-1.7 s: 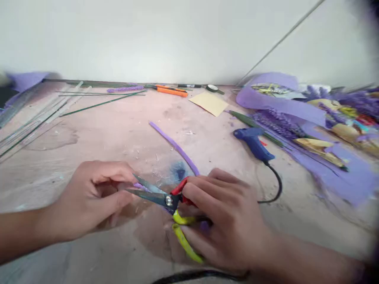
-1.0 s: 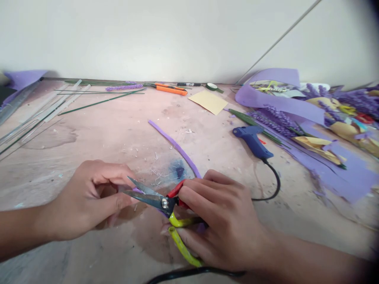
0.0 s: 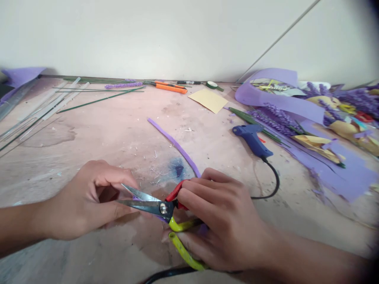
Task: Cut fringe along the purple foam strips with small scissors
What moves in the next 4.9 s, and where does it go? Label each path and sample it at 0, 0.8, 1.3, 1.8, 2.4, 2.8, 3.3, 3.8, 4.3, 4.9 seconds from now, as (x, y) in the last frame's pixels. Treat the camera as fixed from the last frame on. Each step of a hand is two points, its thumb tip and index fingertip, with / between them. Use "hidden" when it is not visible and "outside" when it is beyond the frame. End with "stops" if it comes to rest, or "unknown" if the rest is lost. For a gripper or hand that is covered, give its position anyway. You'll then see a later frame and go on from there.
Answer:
scissors with red and yellow handles: (169, 211) (168, 214) (190, 170) (195, 119) stops
long purple foam strip: (198, 175) (200, 175) (204, 225) (182, 148) (169, 167) (153, 161) (139, 173) (131, 169) (112, 147) (116, 178)
left hand: (141, 204)/(140, 211) (141, 213)/(134, 218) (142, 194)/(138, 206) (130, 168)/(137, 167) (117, 142)/(123, 145) (95, 113)/(93, 119) (129, 173)/(129, 180) (123, 165)/(124, 171) (107, 141)/(97, 152) (136, 174)/(130, 188)
right hand: (179, 212)/(183, 218) (175, 213)/(184, 218) (182, 176)/(208, 188) (147, 197)/(147, 181) (171, 175)/(177, 190) (174, 167)/(185, 181) (166, 186)/(168, 194) (180, 165)/(189, 182) (176, 166)/(181, 181) (158, 196)/(159, 208)

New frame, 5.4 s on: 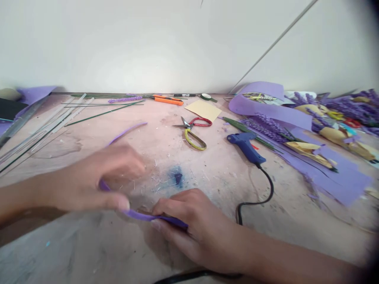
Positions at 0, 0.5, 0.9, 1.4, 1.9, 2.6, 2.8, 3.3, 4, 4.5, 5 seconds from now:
long purple foam strip: (105, 186) (83, 132) (81, 131) (78, 127) (86, 127) (88, 127) (88, 128) (88, 123) (94, 124) (98, 125) (100, 125)
left hand: (136, 197)/(142, 174) (82, 120)/(72, 145) (92, 110)/(91, 100) (86, 102)/(82, 93) (95, 111)/(91, 104) (97, 115)/(95, 108) (98, 116)/(95, 108) (99, 117)/(98, 109) (102, 123)/(103, 114) (103, 125)/(105, 117) (104, 128)/(106, 120)
right hand: (157, 222)/(155, 229) outside/(91, 252) (133, 173)/(121, 149) (65, 252)/(46, 207) (146, 142)/(146, 119) (152, 164)/(138, 154) (154, 145)/(142, 136) (155, 201)/(136, 157) (135, 187)/(130, 153) (159, 171)/(152, 153) (170, 181)/(168, 160)

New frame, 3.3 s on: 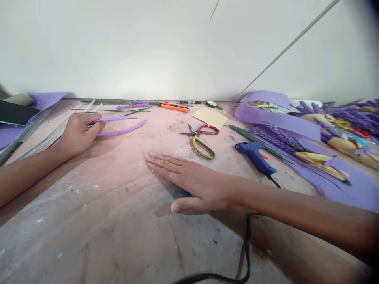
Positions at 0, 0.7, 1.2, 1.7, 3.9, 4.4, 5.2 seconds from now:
long purple foam strip: (98, 130) (104, 131) (107, 131) (109, 132) stops
left hand: (109, 124)/(107, 116) (111, 130)/(113, 121) (112, 132)/(114, 124) (113, 135)/(115, 126) (110, 128)/(104, 140) stops
right hand: (168, 214)/(147, 166) (147, 199)/(140, 162) (172, 183)/(163, 162) (183, 193)/(179, 170) unknown

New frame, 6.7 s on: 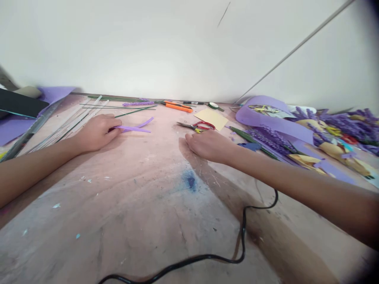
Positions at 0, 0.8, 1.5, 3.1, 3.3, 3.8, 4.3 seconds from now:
long purple foam strip: (121, 129) (122, 129) (122, 129) (121, 129) (124, 137) (123, 166) (107, 172)
left hand: (120, 129)/(114, 136) (122, 129)/(115, 136) (122, 129)/(117, 136) (127, 135)/(127, 130) (130, 144)/(121, 147) (147, 142)/(149, 135) (155, 133)/(152, 129)
right hand: (189, 151)/(188, 145) (189, 143)/(194, 147) (195, 143)/(202, 148) (238, 97)/(238, 90) (206, 126)/(206, 122) (199, 134)/(201, 129) (184, 137)/(194, 137)

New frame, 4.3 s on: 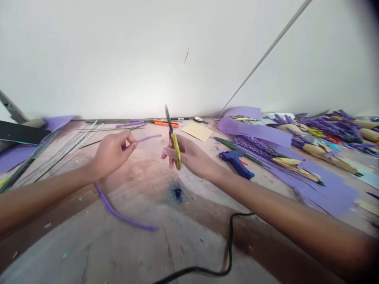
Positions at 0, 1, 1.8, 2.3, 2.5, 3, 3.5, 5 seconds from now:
scissors with red and yellow handles: (174, 140) (152, 166) (151, 183) (151, 188) (151, 188) (152, 191) (152, 186) (153, 192)
long purple foam strip: (97, 186) (128, 214) (133, 197) (134, 193) (134, 193) (135, 193) (135, 192) (136, 198)
left hand: (140, 148)/(138, 145) (144, 176)/(140, 195) (132, 173)/(135, 181) (135, 173)/(136, 182) (135, 172)/(135, 183) (134, 175)/(139, 182) (134, 169)/(133, 186) (138, 176)/(136, 192)
right hand: (158, 149)/(169, 149) (135, 181)/(150, 174) (144, 191)/(157, 186) (144, 197)/(155, 191) (147, 199)/(161, 192) (150, 201)/(161, 194) (147, 195)/(160, 190) (150, 201)/(159, 196)

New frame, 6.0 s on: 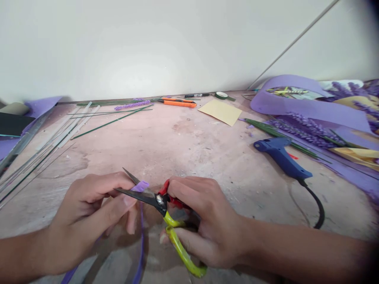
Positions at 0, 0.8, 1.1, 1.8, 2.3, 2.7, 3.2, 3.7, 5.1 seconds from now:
left hand: (138, 196)/(135, 225) (139, 193)/(138, 228) (140, 196)/(138, 229) (135, 186)/(136, 217) (140, 190)/(138, 224) (137, 187)/(132, 228) (140, 191)/(137, 231) (138, 189)/(139, 224) (139, 193)/(142, 230)
right hand: (160, 225)/(170, 214) (162, 233)/(178, 221) (162, 234)/(178, 221) (161, 228)/(176, 217) (160, 228)/(175, 217) (161, 228)/(185, 221) (159, 229)/(182, 223) (159, 224)/(186, 222) (162, 231)/(179, 222)

